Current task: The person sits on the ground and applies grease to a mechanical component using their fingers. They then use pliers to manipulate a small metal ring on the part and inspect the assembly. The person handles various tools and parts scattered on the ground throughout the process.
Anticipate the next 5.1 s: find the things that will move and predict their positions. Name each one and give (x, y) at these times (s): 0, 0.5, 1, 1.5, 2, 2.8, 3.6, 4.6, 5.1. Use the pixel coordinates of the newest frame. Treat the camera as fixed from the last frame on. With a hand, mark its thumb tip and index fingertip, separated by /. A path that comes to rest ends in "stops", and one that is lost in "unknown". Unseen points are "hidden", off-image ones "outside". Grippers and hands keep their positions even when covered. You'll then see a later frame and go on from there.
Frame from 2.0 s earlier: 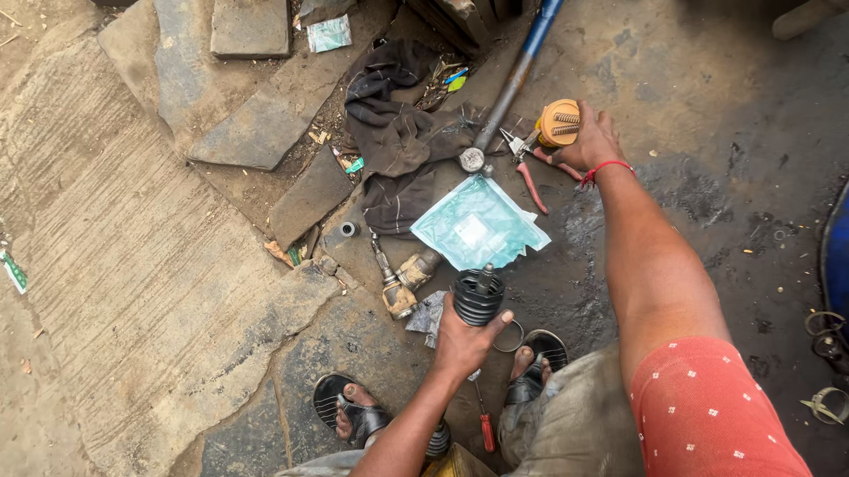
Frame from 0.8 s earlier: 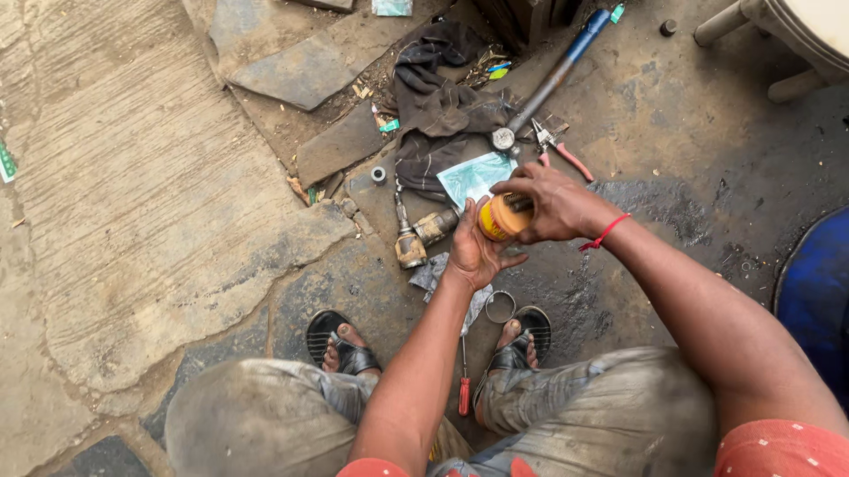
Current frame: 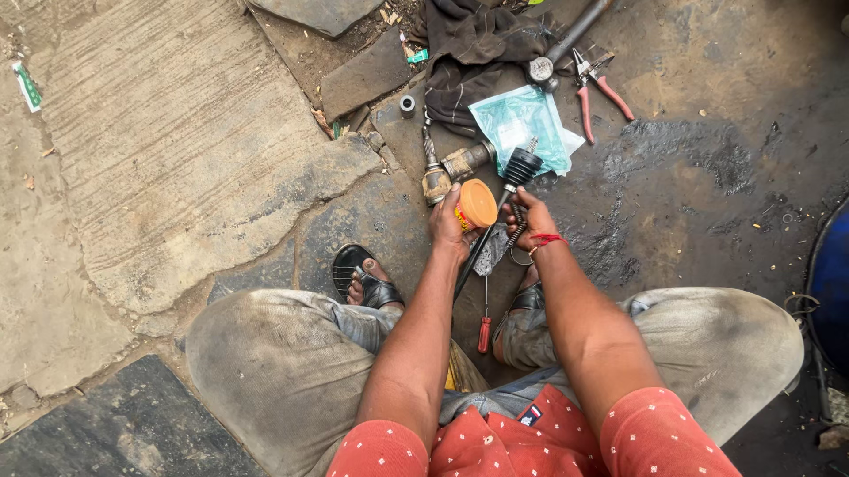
yellow-orange grease tub: (470, 211) (472, 197) (496, 184) (481, 212) (488, 227) (536, 237) (548, 215) (555, 217) (555, 217)
round orange lid: (479, 203) (494, 193) (522, 159) (558, 159) (595, 212) stops
metal joint housing with long splined stub: (434, 176) (434, 176) (434, 176) (434, 176) (434, 176) (434, 176) (436, 183) (279, 104) (237, 170)
left hand: (455, 187)/(466, 191) (474, 180)/(463, 167) (517, 200)/(468, 162) (477, 223)/(450, 174) (450, 213)/(485, 196) (505, 219)/(500, 224) (450, 206)/(416, 185) (266, 101)/(273, 58) (175, 133)/(215, 124)
right hand: (521, 186)/(515, 199) (517, 162)/(521, 163) (537, 196)/(546, 171) (600, 159)/(604, 121) (617, 208)/(623, 177) (546, 264)/(544, 195) (531, 229)/(567, 179) (518, 238)/(518, 229) (564, 238)/(574, 204)

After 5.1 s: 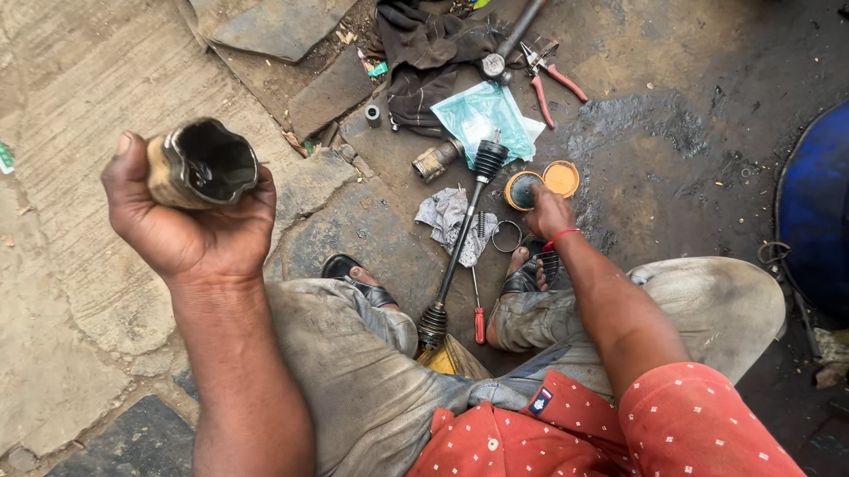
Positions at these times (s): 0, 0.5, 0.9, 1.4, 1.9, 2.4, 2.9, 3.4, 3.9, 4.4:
black axle shaft with rubber boots: (462, 238) (462, 238) (462, 238) (462, 238) (452, 245) (467, 240) (453, 244) (441, 227) (382, 259) (348, 226)
metal joint housing with long splined stub: (199, 164) (262, 124) (261, 116) (254, 121) (310, 136) (365, 163) (390, 228) (376, 239) stops
left hand: (129, 137)/(170, 127) (219, 103)/(255, 101) (215, 101)/(262, 99) (222, 106)/(263, 108) (317, 124)/(316, 130) (377, 161)/(370, 166) (410, 247)/(378, 235) (428, 217)/(413, 182) (418, 283)/(414, 244) (450, 334)/(448, 307)
right hand: (530, 216)/(533, 183) (514, 225)/(524, 189) (513, 227)/(522, 193) (478, 217)/(492, 200) (456, 232)/(471, 234) (465, 227)/(467, 229) (441, 248)/(448, 243) (429, 243)/(427, 235) (421, 249)/(399, 228) (411, 159)/(404, 129)

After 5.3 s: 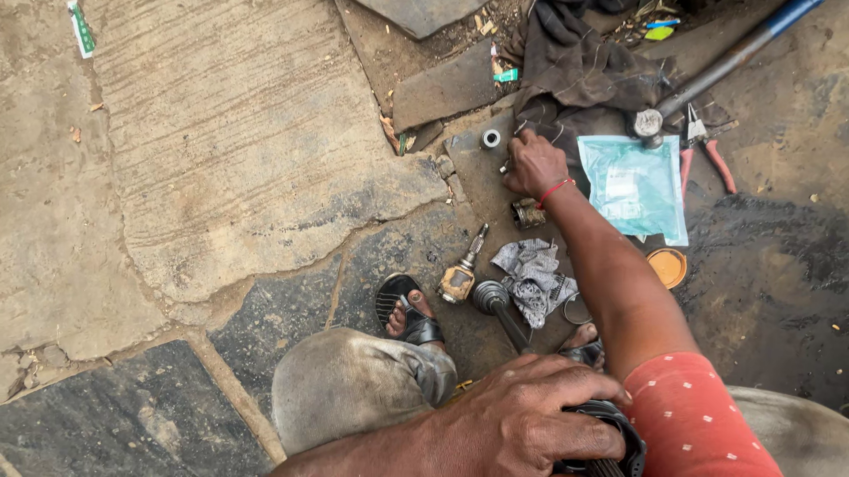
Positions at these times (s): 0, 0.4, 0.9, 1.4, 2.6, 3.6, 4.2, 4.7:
black axle shaft with rubber boots: (531, 358) (623, 466) outside outside outside (608, 418) (684, 365) (650, 429)
three-pronged steel tripod spider: (505, 168) (681, 319) outside outside outside (644, 345) (681, 346) (653, 350)
left hand: (594, 472)/(608, 452) outside/(669, 450) outside outside outside/(664, 473) (692, 442)/(644, 324) (718, 404)/(674, 335) (691, 410)/(666, 344)
right hand: (511, 178)/(518, 153) (720, 353)/(681, 287) outside outside outside (417, 271)/(427, 265) (419, 247)/(420, 246) (406, 329)/(413, 319)

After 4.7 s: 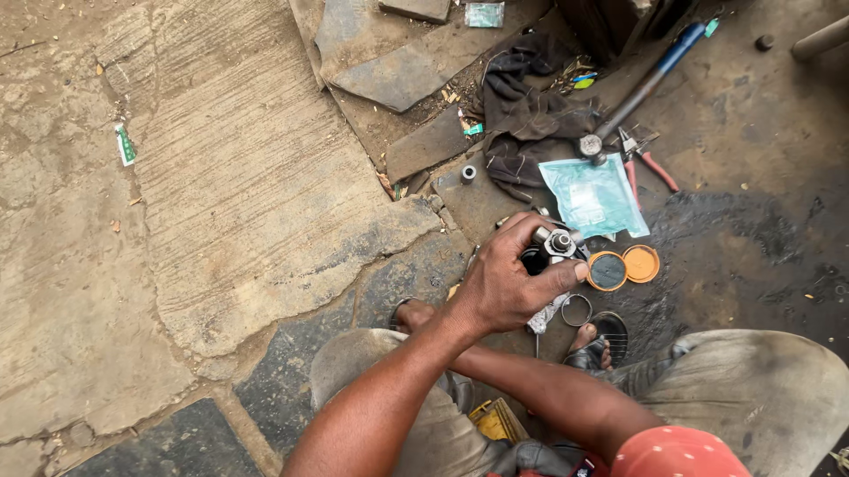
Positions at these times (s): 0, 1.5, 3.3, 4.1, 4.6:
black axle shaft with rubber boots: (539, 258) (565, 304) hidden (513, 263) (534, 282)
three-pronged steel tripod spider: (558, 244) (588, 298) hidden (524, 235) (541, 262)
red-handled circlip pliers: (639, 160) (639, 160) hidden outside (841, 262)
left hand: (585, 270)/(568, 240) (604, 327)/(589, 265) (554, 296)/(542, 252) (536, 252)/(523, 222) (555, 280)/(544, 241)
right hand: (398, 333)/(404, 325) (614, 313)/(619, 243) unknown

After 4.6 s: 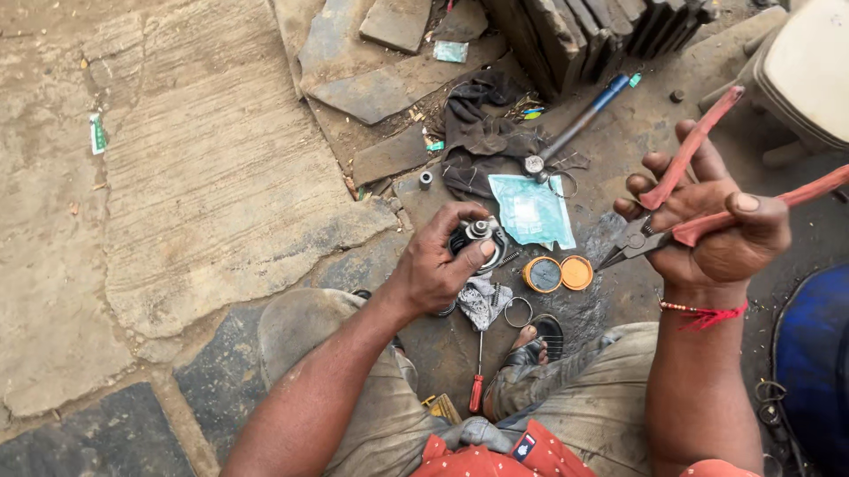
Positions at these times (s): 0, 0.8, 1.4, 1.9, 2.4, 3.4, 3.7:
black axle shaft with rubber boots: (472, 249) (523, 268) (526, 278) (525, 279) (529, 275) (553, 269) (549, 263)
three-pronged steel tripod spider: (479, 231) (523, 251) (522, 266) (522, 266) (523, 266) (541, 276) (541, 274)
red-handled circlip pliers: (703, 205) (682, 218) (667, 226) (661, 222) (650, 224) (656, 241) (651, 229)
left hand: (490, 245)/(483, 213) (523, 269)/(522, 243) (522, 281)/(525, 254) (522, 279)/(523, 252) (529, 279)/(522, 251) (574, 288)/(539, 261) (572, 285)/(535, 265)
right hand: (742, 204)/(697, 132) (811, 251)/(759, 138) (783, 266)/(729, 144) (769, 274)/(732, 148) (727, 268)/(722, 156) (717, 257)/(688, 174) (681, 292)/(666, 179)

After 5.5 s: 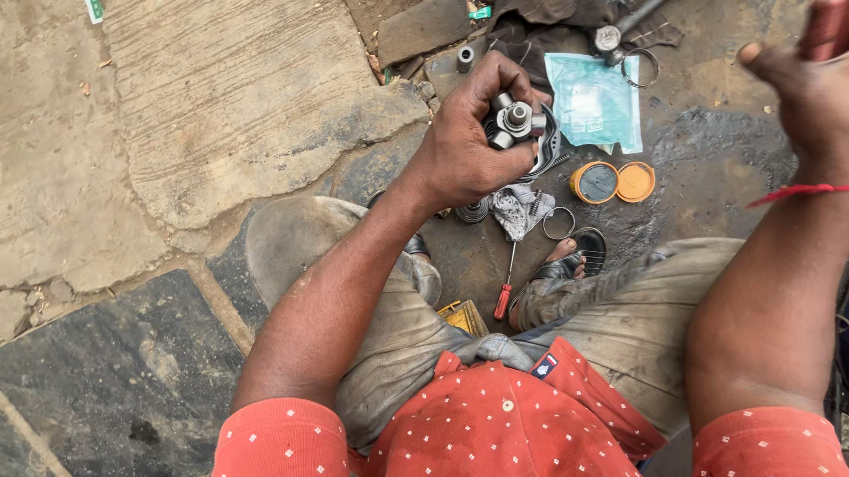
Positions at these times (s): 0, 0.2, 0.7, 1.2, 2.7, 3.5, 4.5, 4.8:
black axle shaft with rubber boots: (511, 152) (518, 158) (536, 176) (520, 150) (506, 194) (508, 178) (490, 146) (344, 127)
three-pronged steel tripod spider: (515, 121) (516, 145) (541, 166) (522, 134) (510, 186) (509, 164) (199, 41) outside
red-handled circlip pliers: (825, 33) (693, 121) (650, 105) stops
crumpled light grey rag: (521, 209) (521, 209) hidden hidden (661, 125) (516, 259) (534, 243) (534, 243)
left hand: (531, 149)/(522, 107) (533, 172)/(523, 128) (555, 233)/(554, 92) (547, 213)/(524, 120) (500, 257)/(512, 162) (505, 238)/(506, 146) (475, 44)/(476, 57) (93, 19)/(207, 31)
right hand: (751, 82)/outside (655, 129)/(709, 68) (580, 213)/(582, 103) (565, 182)/(561, 135) (708, 73)/(713, 61) (518, 258)/(521, 232) (581, 194)/(585, 144) (571, 222)/(562, 155)

